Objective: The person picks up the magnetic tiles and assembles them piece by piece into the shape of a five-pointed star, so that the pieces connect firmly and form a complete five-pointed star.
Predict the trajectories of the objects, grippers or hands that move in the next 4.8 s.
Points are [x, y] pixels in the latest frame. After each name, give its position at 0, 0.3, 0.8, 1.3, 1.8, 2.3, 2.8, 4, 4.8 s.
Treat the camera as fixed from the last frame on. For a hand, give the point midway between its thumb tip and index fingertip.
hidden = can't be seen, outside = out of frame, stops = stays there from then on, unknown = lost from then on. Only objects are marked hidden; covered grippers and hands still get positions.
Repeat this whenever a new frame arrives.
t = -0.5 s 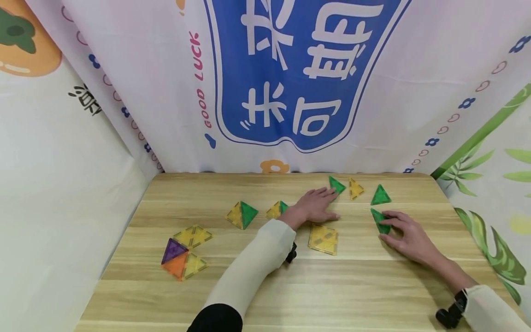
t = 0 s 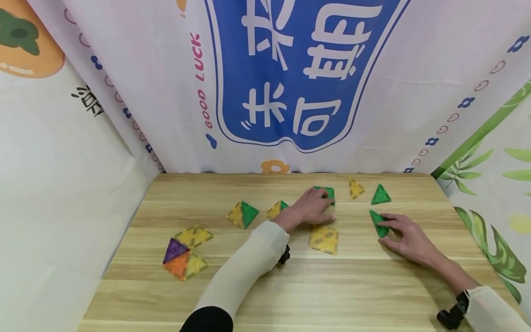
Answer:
green triangle tile: [329, 194] [329, 200] [326, 206] [326, 205] [323, 199] [322, 201] [323, 203] hidden [321, 207]
green triangle tile: [379, 223] [379, 223] [380, 224] [377, 223] [355, 214] [343, 208] [339, 205] [336, 209] [335, 209]
left hand: [327, 208] [325, 210] [318, 206] [318, 204] [316, 201] [314, 201] [315, 205] [331, 207] [356, 216]
right hand: [370, 233] [370, 233] [369, 233] [367, 231] [345, 221] [332, 214] [327, 212] [346, 204] [372, 207]

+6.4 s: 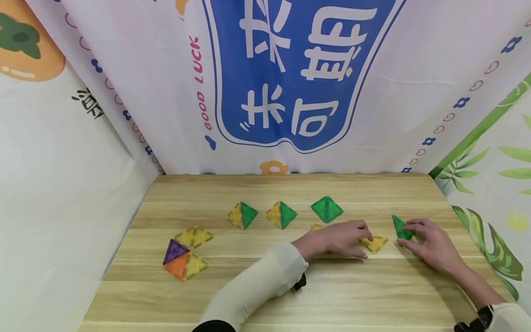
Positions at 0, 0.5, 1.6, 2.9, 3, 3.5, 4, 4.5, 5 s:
green triangle tile: [402, 228] [401, 228] [397, 238] [379, 255] stops
yellow triangle tile: [375, 243] [379, 247] [372, 245] [366, 254] stops
left hand: [362, 249] [373, 250] [362, 239] [356, 244] [356, 244] [337, 232] [298, 227] [251, 230] [214, 236]
right hand: [392, 237] [390, 237] [389, 248] [371, 264] [371, 264] [362, 257] [324, 258] [291, 269] [256, 274]

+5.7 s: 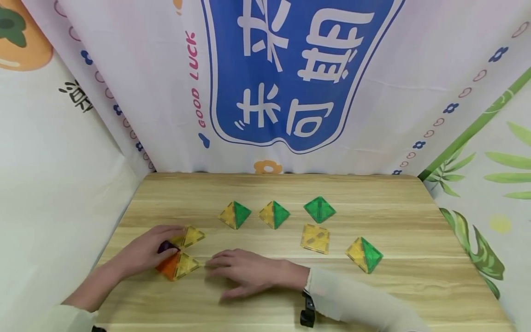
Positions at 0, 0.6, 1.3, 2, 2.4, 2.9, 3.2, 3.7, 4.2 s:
yellow, purple and orange tile assembly: [178, 254] [179, 253] [197, 263] [241, 263] [263, 260] [269, 260] stops
left hand: [176, 240] [173, 246] [189, 258] [226, 259] [240, 257] [244, 255] [248, 252] [249, 254] [248, 257]
right hand: [206, 285] [188, 294] [211, 299] [260, 290] [278, 272] [279, 258] [277, 257] stops

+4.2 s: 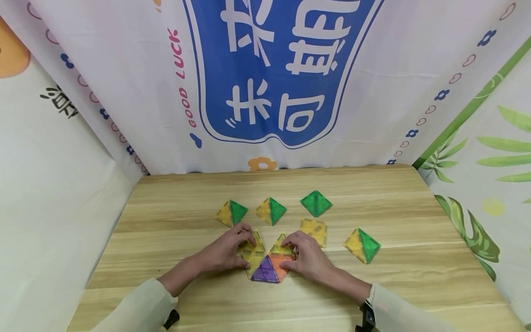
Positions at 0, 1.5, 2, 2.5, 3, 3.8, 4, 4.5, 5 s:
left hand: [246, 256] [249, 257] [251, 257] [250, 257] [252, 245] [259, 215] [260, 215] [257, 211] [259, 209]
right hand: [273, 256] [270, 253] [269, 251] [266, 253] [269, 232] [268, 213] [267, 215] [266, 217] [270, 215]

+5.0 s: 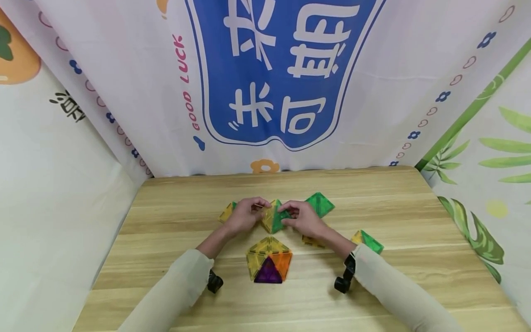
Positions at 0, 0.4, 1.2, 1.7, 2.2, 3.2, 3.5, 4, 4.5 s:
yellow-green tile diamond: [275, 217] [279, 223] [282, 235] [282, 239] [282, 238] [282, 248] stops
left hand: [261, 211] [266, 215] [271, 225] [272, 229] [261, 236] [253, 253] [251, 254] [239, 234] [220, 215]
right hand: [273, 217] [280, 225] [281, 238] [282, 241] [282, 232] [280, 246] [278, 247] [265, 223] [250, 210]

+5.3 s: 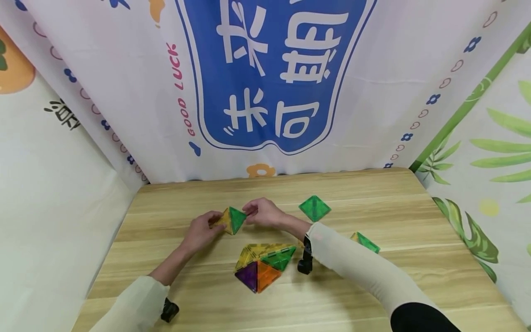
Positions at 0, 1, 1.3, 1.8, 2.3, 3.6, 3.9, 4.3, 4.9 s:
yellow, purple and orange tile assembly: [258, 265] [258, 265] [258, 265] [258, 265] [258, 265] [260, 262] [260, 256] [264, 251] [265, 250]
yellow-green tile diamond: [278, 255] [278, 255] [278, 255] [278, 255] [278, 255] [276, 245] [268, 235] [260, 228] [260, 231]
yellow-green tile diamond: [231, 220] [241, 223] [249, 226] [256, 234] [257, 237] [253, 243] [245, 243] [247, 247] [247, 249]
left hand: [217, 220] [231, 218] [239, 219] [246, 228] [248, 231] [245, 240] [240, 245] [245, 250] [257, 231]
right hand: [237, 216] [243, 221] [250, 225] [260, 235] [260, 239] [272, 240] [262, 226] [250, 220] [275, 217]

